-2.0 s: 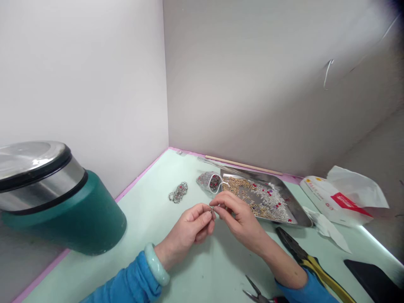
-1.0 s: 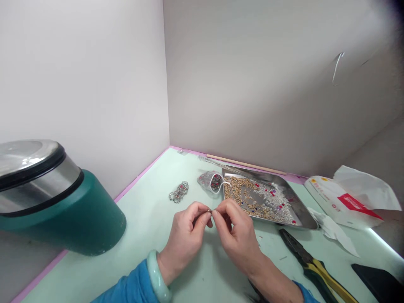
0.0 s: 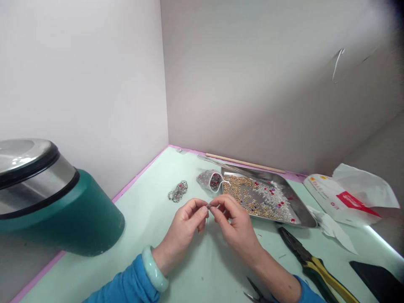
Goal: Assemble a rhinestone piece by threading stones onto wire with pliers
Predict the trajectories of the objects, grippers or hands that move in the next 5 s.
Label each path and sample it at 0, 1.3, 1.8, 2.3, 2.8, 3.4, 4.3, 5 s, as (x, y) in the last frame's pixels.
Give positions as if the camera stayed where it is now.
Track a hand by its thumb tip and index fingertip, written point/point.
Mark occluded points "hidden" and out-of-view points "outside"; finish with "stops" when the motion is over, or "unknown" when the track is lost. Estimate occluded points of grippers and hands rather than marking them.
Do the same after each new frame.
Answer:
thin wire with rhinestone piece: (209, 208) (211, 211) (213, 211) (213, 216) (210, 212) (209, 214) (212, 214) (212, 212)
left hand: (208, 207)/(210, 210) (210, 209)/(210, 213) (214, 213)/(216, 221) (213, 216)/(216, 221) (207, 211)/(211, 215) (209, 209)/(211, 212) (213, 215)/(215, 225) (213, 213)/(211, 214)
right hand: (214, 207)/(211, 210) (211, 215)/(215, 226) (218, 210)/(213, 212) (219, 212)/(216, 214) (211, 208)/(214, 215) (223, 204)/(215, 200) (215, 212)/(220, 220) (217, 206)/(214, 213)

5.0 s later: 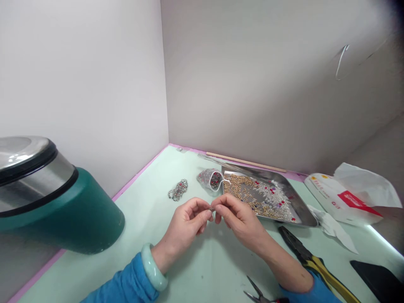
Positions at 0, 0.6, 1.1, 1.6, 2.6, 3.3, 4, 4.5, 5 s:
thin wire with rhinestone piece: (212, 210) (216, 217) (209, 206) (209, 208) (212, 212) (208, 206) (211, 213) (206, 207) (206, 205)
small black-handled needle-nose pliers: (263, 299) (263, 299) (263, 299) (263, 299) (263, 299) (263, 299) outside (246, 234) (222, 241)
left hand: (213, 211)/(211, 213) (215, 218)/(216, 220) (209, 207)/(207, 212) (208, 208)/(209, 211) (216, 217)/(209, 219) (209, 209)/(210, 206) (211, 214)/(214, 214) (207, 208)/(209, 209) (206, 206)/(208, 209)
right hand: (217, 205)/(214, 212) (215, 207)/(221, 221) (216, 210)/(210, 203) (214, 209)/(208, 206) (216, 207)/(218, 220) (225, 203)/(222, 210) outside (240, 228)/(225, 226) (222, 228)/(227, 246)

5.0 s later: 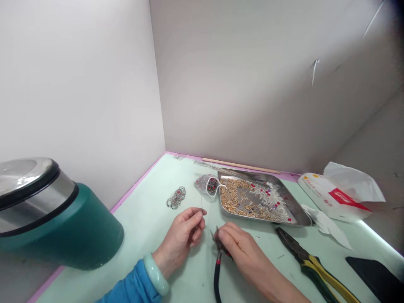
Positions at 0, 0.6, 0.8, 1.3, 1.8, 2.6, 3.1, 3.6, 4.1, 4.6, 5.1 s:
thin wire with rhinestone piece: (203, 211) (203, 212) (204, 215) (204, 218) (202, 217) (205, 215) (206, 216) (209, 220) (208, 215) (208, 216) (204, 218)
small black-handled needle-nose pliers: (220, 247) (212, 242) (217, 227) (221, 234) (214, 239) (222, 226) stops
left hand: (203, 213)/(206, 215) (202, 212)/(206, 216) (207, 214)/(207, 219) (207, 216)/(206, 224) (207, 219)/(205, 223) (207, 215)/(207, 223) (207, 218)/(210, 221) (210, 218)/(213, 226) (208, 215)/(211, 218) (207, 217)/(210, 215) (206, 219)/(210, 221)
right hand: (219, 233)/(225, 251) (214, 239)/(211, 253) (223, 229)/(224, 237) (219, 235)/(216, 245) (211, 246)/(201, 238) (221, 234)/(221, 233) (222, 234)/(226, 237) (225, 231)/(230, 245) (227, 231)/(226, 236) (224, 231)/(224, 231) (224, 232)/(226, 238)

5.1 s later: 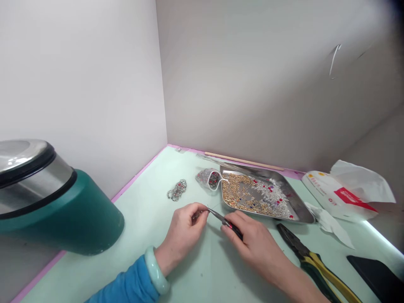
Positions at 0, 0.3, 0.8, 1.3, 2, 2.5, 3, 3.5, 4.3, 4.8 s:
thin wire with rhinestone piece: (205, 211) (205, 209) (204, 210) (206, 212) (217, 226) (209, 213) (210, 213) (208, 210) (210, 212) (212, 215)
small black-handled needle-nose pliers: (225, 221) (225, 221) (222, 226) (224, 226) (234, 236) (227, 226) (226, 227) (219, 229) (224, 223) (223, 224)
left hand: (207, 211)/(210, 214) (206, 210)/(210, 213) (205, 211)/(209, 209) (207, 214)/(212, 211) (216, 225)/(221, 233) (211, 211)/(217, 214) (212, 214)/(218, 216) (207, 212)/(211, 214) (211, 214)/(215, 214) (211, 216)/(216, 222)
right hand: (225, 226)/(227, 231) (225, 225)/(233, 242) (227, 222)/(218, 242) (227, 221)/(220, 239) (238, 241)/(243, 260) (230, 229)/(241, 248) (227, 230)/(229, 247) (222, 225)/(215, 241) (225, 227)/(233, 242) (223, 229)/(231, 244)

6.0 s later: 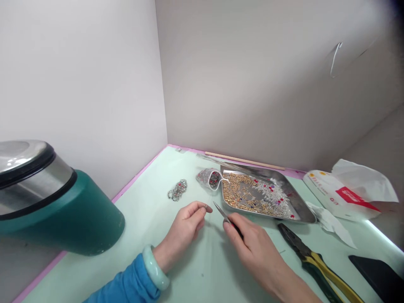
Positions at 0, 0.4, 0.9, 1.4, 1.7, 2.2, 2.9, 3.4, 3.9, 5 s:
thin wire with rhinestone piece: (208, 210) (212, 215) (216, 225) (216, 229) (216, 230) (215, 226) (213, 217) (210, 209) (209, 210) (207, 207)
small black-handled needle-nose pliers: (227, 219) (230, 218) (234, 225) (233, 227) (235, 228) (234, 226) (236, 219) (226, 222) (224, 225) (216, 230)
left hand: (208, 208)/(212, 213) (212, 214)/(215, 222) (216, 224)/(219, 232) (217, 231)/(222, 238) (218, 232)/(222, 239) (216, 226)/(218, 233) (213, 215)/(217, 223) (209, 210)/(214, 213) (210, 210)/(215, 213) (208, 209)/(213, 208)
right hand: (225, 224)/(229, 236) (236, 224)/(230, 217) (241, 226)/(232, 220) (241, 229)/(235, 226) (242, 233)/(236, 229) (241, 227)/(237, 226) (241, 224)/(235, 219) (228, 227)/(233, 245) (227, 225)/(222, 242) (220, 227)/(211, 245)

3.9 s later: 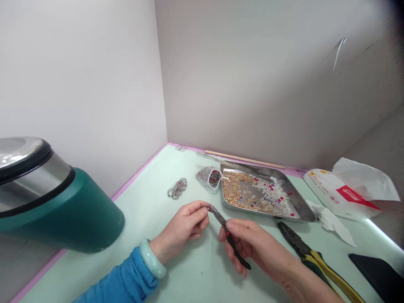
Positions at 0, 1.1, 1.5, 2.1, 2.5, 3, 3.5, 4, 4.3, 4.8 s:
small black-handled needle-nose pliers: (223, 223) (216, 228) (217, 226) (218, 224) (219, 224) (223, 223) (224, 224) (223, 225) (223, 229) (227, 221)
left hand: (210, 208)/(215, 211) (208, 207)/(213, 207) (208, 209)/(213, 211) (205, 206)/(209, 208) (204, 206)/(210, 205) (206, 208)/(211, 208) (207, 210)/(209, 214) (205, 211)/(208, 216) (204, 212)/(209, 215) (207, 205)/(210, 211)
right hand: (227, 223)/(221, 241) (220, 225)/(211, 243) (220, 223)/(212, 240) (221, 224)/(215, 241) (222, 224)/(215, 240) (223, 223)/(220, 240) (224, 225)/(225, 243) (223, 228)/(226, 248) (226, 224)/(220, 243) (225, 225)/(226, 230)

